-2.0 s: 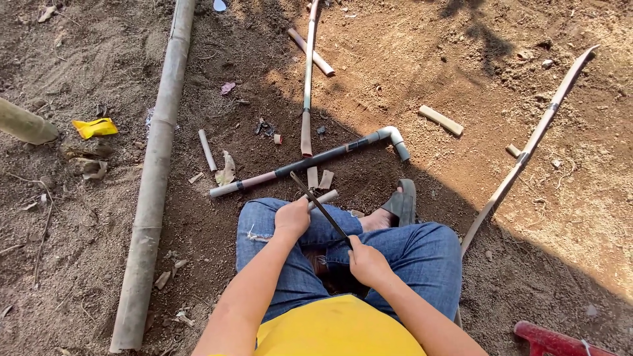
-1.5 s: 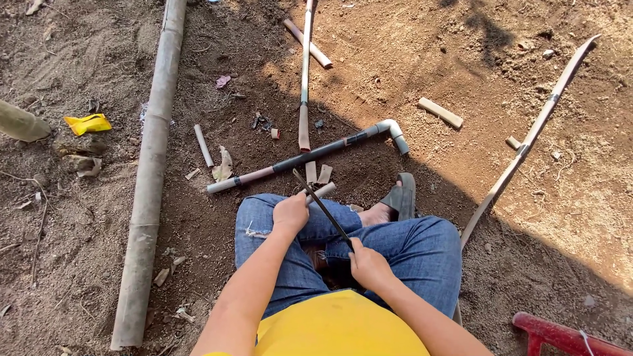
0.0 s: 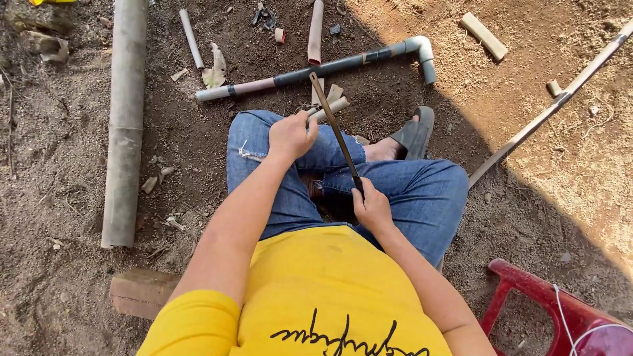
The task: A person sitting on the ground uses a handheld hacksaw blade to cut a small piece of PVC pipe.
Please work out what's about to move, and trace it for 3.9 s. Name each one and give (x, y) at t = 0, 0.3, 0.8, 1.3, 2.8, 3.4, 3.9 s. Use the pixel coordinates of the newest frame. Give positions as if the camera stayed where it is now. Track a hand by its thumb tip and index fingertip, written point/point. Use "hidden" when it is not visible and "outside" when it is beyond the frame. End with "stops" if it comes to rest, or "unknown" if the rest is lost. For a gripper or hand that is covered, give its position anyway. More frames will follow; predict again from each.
dark hacksaw blade: (338, 134) (337, 137) (330, 142) (329, 135) (325, 134) (322, 129) (327, 137)
left hand: (315, 119)/(303, 126) (311, 119)/(303, 127) (311, 116)/(302, 126) stops
right hand: (355, 188)/(355, 181) (354, 189)/(355, 180) (357, 197)/(353, 175) (365, 193)/(360, 166) (360, 199)/(355, 162) (352, 192)/(347, 157) (351, 197)/(352, 164)

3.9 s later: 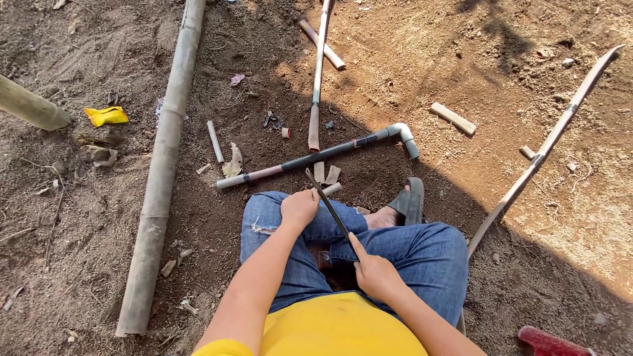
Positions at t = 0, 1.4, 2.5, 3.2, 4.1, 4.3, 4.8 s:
right hand: (359, 265)/(356, 232) (366, 265)/(362, 233) (363, 262)/(360, 231) (359, 249)/(351, 225) (370, 268)/(362, 242) (358, 252)/(350, 227) (363, 259)/(354, 232)

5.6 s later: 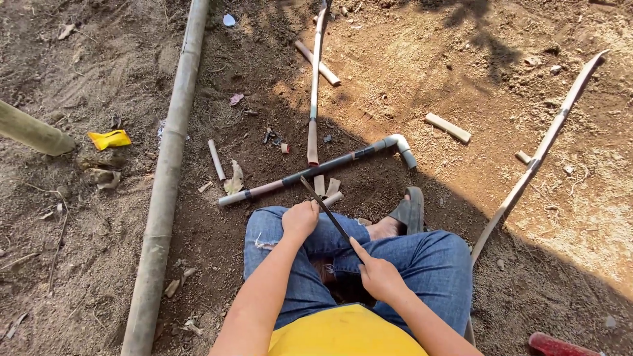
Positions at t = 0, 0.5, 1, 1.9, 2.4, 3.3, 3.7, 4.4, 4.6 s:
right hand: (363, 268)/(354, 237) (358, 266)/(350, 235) (355, 263)/(349, 233) (362, 275)/(357, 244) (362, 278)/(357, 245) (368, 274)/(363, 247) (367, 278)/(363, 251) (372, 279)/(364, 253) (365, 270)/(357, 243)

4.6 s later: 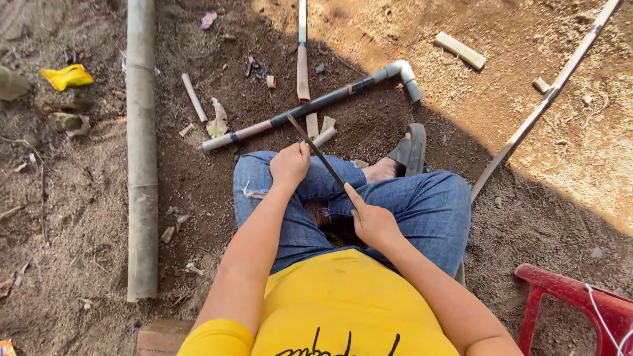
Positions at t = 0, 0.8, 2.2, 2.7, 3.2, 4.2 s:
left hand: (302, 144)/(301, 159) (303, 145)/(299, 158) (303, 144)/(302, 159) (300, 146)/(302, 158) (306, 143)/(305, 157) (293, 142)/(286, 156)
right hand: (357, 210)/(348, 183) (362, 222)/(357, 193) (361, 219)/(355, 188) (361, 207)/(353, 183) (369, 218)/(360, 194) (367, 221)/(352, 193)

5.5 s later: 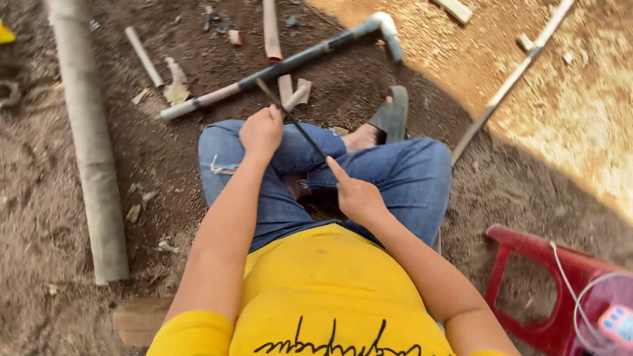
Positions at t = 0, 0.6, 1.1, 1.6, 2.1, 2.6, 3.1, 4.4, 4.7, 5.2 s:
dark hacksaw blade: (301, 128) (311, 135) (304, 129) (306, 120) (308, 130) (301, 122) (295, 116) (312, 134) (293, 116) (297, 118)
short pale PVC pipe piece: (288, 105) (296, 106) (297, 107) (300, 108) (298, 105) (296, 103) stops
left hand: (271, 107)/(272, 126) (280, 108)/(279, 123) (281, 109)/(281, 124) (284, 110)/(284, 124) (282, 108)/(282, 121) (280, 106)/(280, 120) stops
right hand: (343, 183)/(330, 158) (354, 194)/(345, 169) (350, 187)/(337, 162) (349, 182)/(337, 156) (354, 189)/(341, 163) (346, 180)/(332, 155) (339, 175)/(325, 149) (358, 193)/(347, 168) (336, 173)/(323, 147) (342, 175)/(330, 150)

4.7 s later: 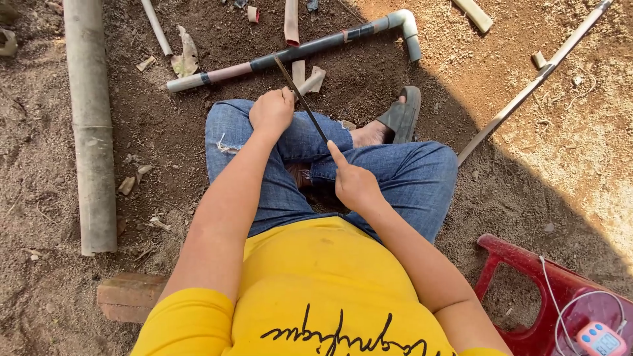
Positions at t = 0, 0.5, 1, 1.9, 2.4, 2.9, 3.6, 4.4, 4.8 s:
dark hacksaw blade: (306, 106) (309, 109) (321, 124) (305, 105) (305, 103) (310, 112) (303, 105) (315, 117) (309, 112)
right hand: (342, 169)/(331, 141) (348, 171)/(338, 144) (361, 185)/(352, 158) (339, 169)/(333, 137) (338, 165)/(332, 132) (344, 173)/(337, 143) (335, 167)/(330, 135) (347, 181)/(345, 149) (337, 170)/(333, 139)

